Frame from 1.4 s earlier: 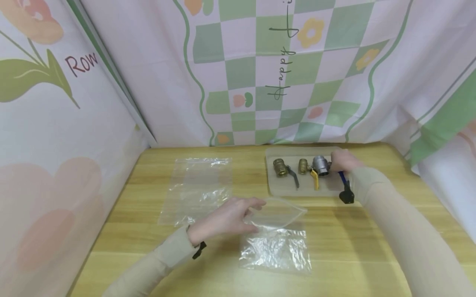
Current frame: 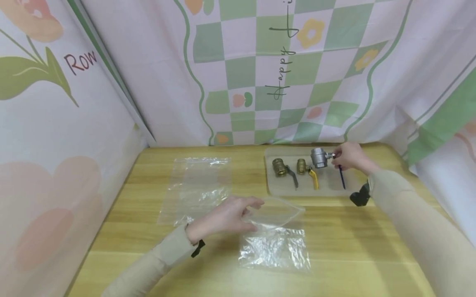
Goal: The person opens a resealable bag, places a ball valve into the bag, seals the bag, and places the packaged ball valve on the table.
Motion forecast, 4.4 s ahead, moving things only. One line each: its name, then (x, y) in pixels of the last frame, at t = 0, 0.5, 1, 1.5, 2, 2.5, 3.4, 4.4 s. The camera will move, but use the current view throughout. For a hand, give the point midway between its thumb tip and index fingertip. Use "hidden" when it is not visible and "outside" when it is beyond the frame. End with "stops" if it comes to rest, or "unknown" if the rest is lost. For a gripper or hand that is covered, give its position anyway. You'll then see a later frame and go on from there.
silver ball valve with blue handle: (324, 158) (317, 150) (298, 155) (286, 164) (277, 179) (274, 192) (270, 212) (269, 214)
right hand: (343, 160) (336, 151) (318, 157) (307, 168) (297, 183) (294, 193) (292, 206) (290, 208)

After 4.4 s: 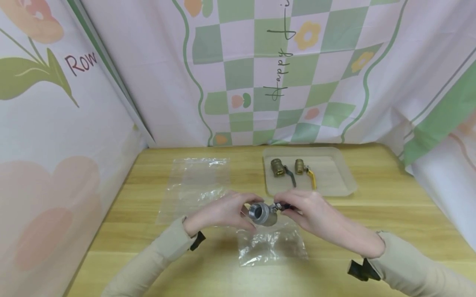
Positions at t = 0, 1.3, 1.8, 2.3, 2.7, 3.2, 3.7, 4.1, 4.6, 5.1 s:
left hand: (270, 217) (270, 221) (270, 219) (271, 220) (271, 219) (271, 219) (269, 219) (271, 213) (266, 206) (265, 217)
right hand: (287, 206) (286, 210) (288, 215) (287, 218) stops

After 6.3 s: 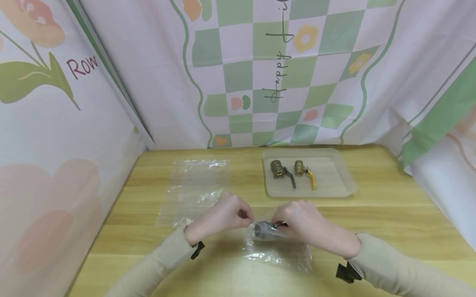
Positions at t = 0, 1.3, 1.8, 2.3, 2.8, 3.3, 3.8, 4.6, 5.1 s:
left hand: (262, 222) (259, 220) (261, 223) (258, 215) (256, 208) (253, 202) (258, 204) (264, 206) (267, 206)
right hand: (285, 226) (310, 221) (318, 217) (317, 210) (314, 206) (313, 204) (311, 202) (303, 205) (299, 206)

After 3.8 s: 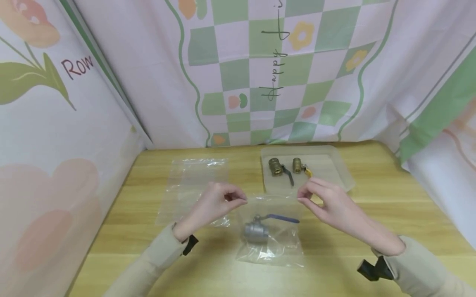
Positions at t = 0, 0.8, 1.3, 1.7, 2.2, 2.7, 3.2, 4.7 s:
left hand: (256, 202) (261, 204) (265, 204) (268, 205) (272, 205) (274, 206) (273, 208) (249, 200)
right hand: (308, 199) (300, 203) (296, 204) (293, 206) (288, 207) (282, 209) (281, 210) (309, 203)

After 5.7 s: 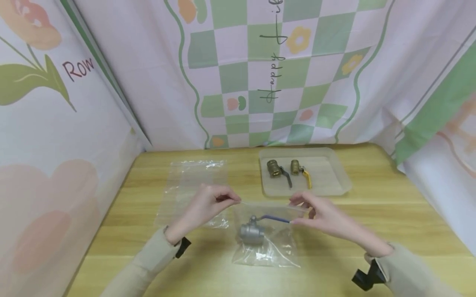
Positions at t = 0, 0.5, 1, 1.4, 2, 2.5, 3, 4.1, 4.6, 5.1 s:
silver ball valve with blue handle: (259, 230) (258, 231) (257, 231) (255, 230) (258, 232) (262, 243) (264, 245) (276, 254) (273, 251) (271, 250)
clear resealable plastic bag: (266, 233) (265, 233) (264, 230) (262, 226) (263, 223) (264, 219) (271, 226) (280, 226) (272, 219) (269, 216)
left hand: (249, 203) (249, 201) (244, 195) (240, 193) (241, 191) (240, 188) (243, 198) (260, 185) (247, 175) (242, 172)
right hand: (300, 212) (295, 225) (290, 220) (288, 217) (292, 215) (298, 212) (306, 224) (312, 236) (306, 240) (306, 237)

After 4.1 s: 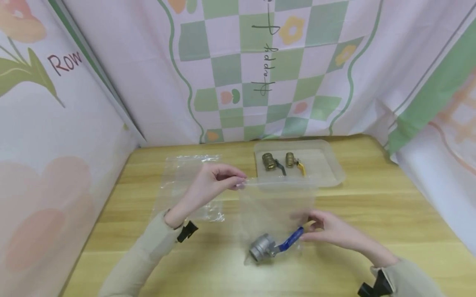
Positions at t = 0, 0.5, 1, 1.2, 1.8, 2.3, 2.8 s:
silver ball valve with blue handle: (271, 247) (268, 244) (267, 242) (270, 243) (285, 250) (307, 256) (332, 256)
clear resealable plastic bag: (275, 219) (267, 212) (264, 210) (267, 211) (281, 219) (304, 227) (329, 228)
left hand: (254, 179) (242, 169) (237, 166) (239, 168) (251, 175) (272, 179) (294, 178)
right hand: (307, 228) (301, 232) (301, 229) (306, 229) (323, 237) (346, 242) (372, 242)

